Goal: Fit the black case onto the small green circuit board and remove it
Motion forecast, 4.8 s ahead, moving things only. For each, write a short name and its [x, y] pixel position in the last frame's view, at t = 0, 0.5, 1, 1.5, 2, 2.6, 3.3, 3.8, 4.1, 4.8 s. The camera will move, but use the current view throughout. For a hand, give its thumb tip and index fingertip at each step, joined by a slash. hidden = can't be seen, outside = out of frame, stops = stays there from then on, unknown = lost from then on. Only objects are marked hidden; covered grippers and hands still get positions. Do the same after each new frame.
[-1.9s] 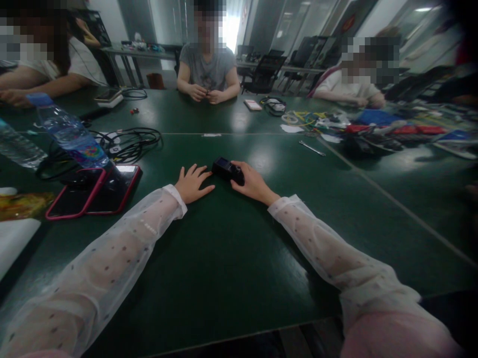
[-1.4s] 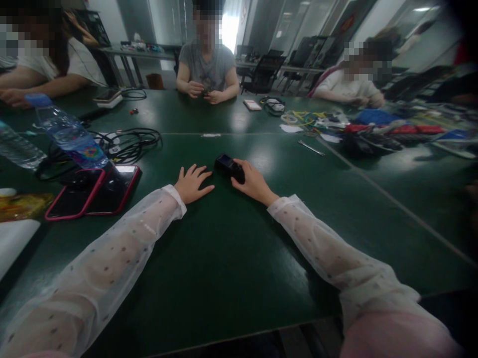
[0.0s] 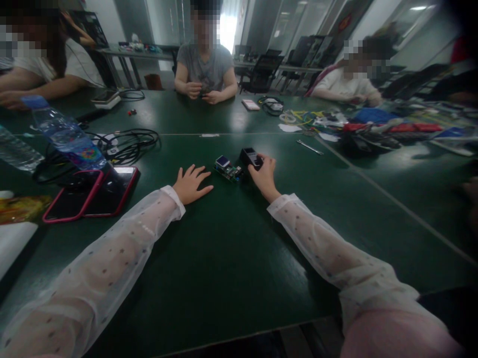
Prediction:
black plastic case: [251, 159] [251, 159] [252, 154] [232, 163] [226, 167] stops
right hand: [250, 166]/[258, 155] [250, 167]/[257, 155] [252, 162]/[259, 150] [236, 173]/[238, 157] [230, 180]/[230, 159] stops

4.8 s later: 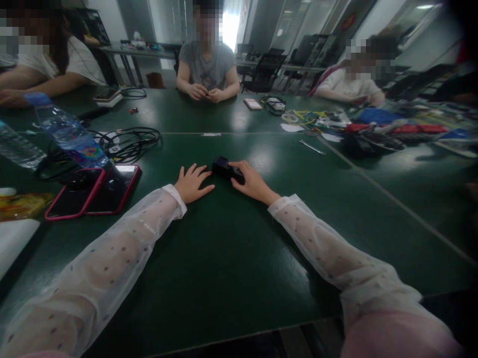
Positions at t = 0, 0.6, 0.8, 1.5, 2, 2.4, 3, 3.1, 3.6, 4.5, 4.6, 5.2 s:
black plastic case: [229, 166] [229, 167] [238, 158] [256, 159] [256, 159] [255, 157] [232, 160] [231, 161] [227, 168] stops

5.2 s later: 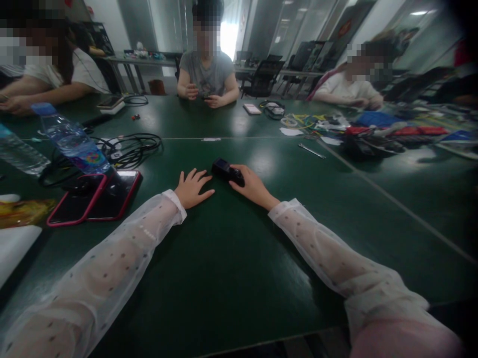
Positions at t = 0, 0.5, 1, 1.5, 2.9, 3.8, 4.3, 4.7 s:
black plastic case: [228, 172] [227, 172] [228, 172] [229, 170] [230, 170] [255, 161] [252, 164] [254, 156]
right hand: [232, 183]/[231, 167] [232, 183]/[231, 167] [232, 183]/[233, 164] [232, 181]/[235, 164] [233, 180]/[237, 164] [254, 167]/[263, 158] [251, 170]/[260, 158] [253, 166]/[263, 153]

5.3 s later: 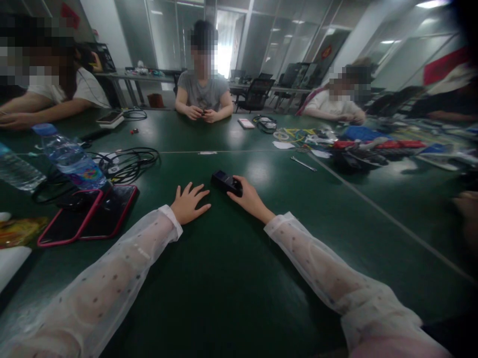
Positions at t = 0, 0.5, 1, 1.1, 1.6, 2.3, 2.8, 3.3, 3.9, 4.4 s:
black plastic case: [226, 184] [226, 185] [228, 184] [228, 184] [228, 185] [250, 169] [241, 174] [229, 182] [236, 176] [231, 180]
right hand: [230, 194]/[233, 178] [230, 194]/[232, 179] [228, 194]/[233, 175] [228, 194]/[233, 175] [227, 194]/[233, 176] [248, 178]/[259, 165] [240, 183]/[249, 168] [235, 193]/[238, 174] [238, 184]/[243, 170] [232, 188]/[234, 173]

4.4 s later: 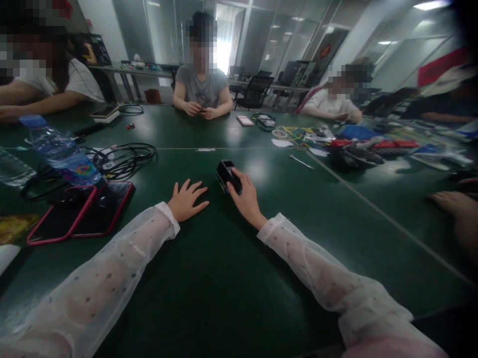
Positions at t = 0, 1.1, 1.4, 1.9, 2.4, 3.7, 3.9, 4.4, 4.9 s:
black plastic case: [229, 176] [228, 177] [246, 164] [243, 175] [243, 173] [225, 180] [224, 180] [223, 180] [220, 182]
right hand: [230, 184]/[233, 169] [231, 186]/[232, 171] [246, 174]/[250, 162] [247, 174]/[244, 168] [247, 174]/[242, 168] [231, 188]/[227, 175] [229, 188]/[228, 173] [228, 190]/[229, 174] [227, 193]/[225, 177]

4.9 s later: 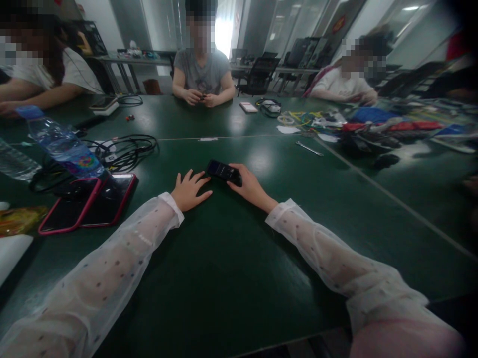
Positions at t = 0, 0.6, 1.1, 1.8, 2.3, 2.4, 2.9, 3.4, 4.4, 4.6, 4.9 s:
black plastic case: [223, 172] [224, 172] [224, 172] [228, 171] [227, 172] [227, 172] [231, 166] [251, 163] [247, 163] [240, 158] [229, 166]
right hand: [230, 183]/[229, 166] [230, 184]/[229, 167] [230, 182]/[230, 167] [234, 181]/[234, 166] [230, 182]/[233, 168] [230, 182]/[232, 168] [234, 174]/[239, 162] [249, 169]/[259, 157] [249, 170]/[254, 159] [244, 168]/[248, 156] [235, 175]/[236, 163]

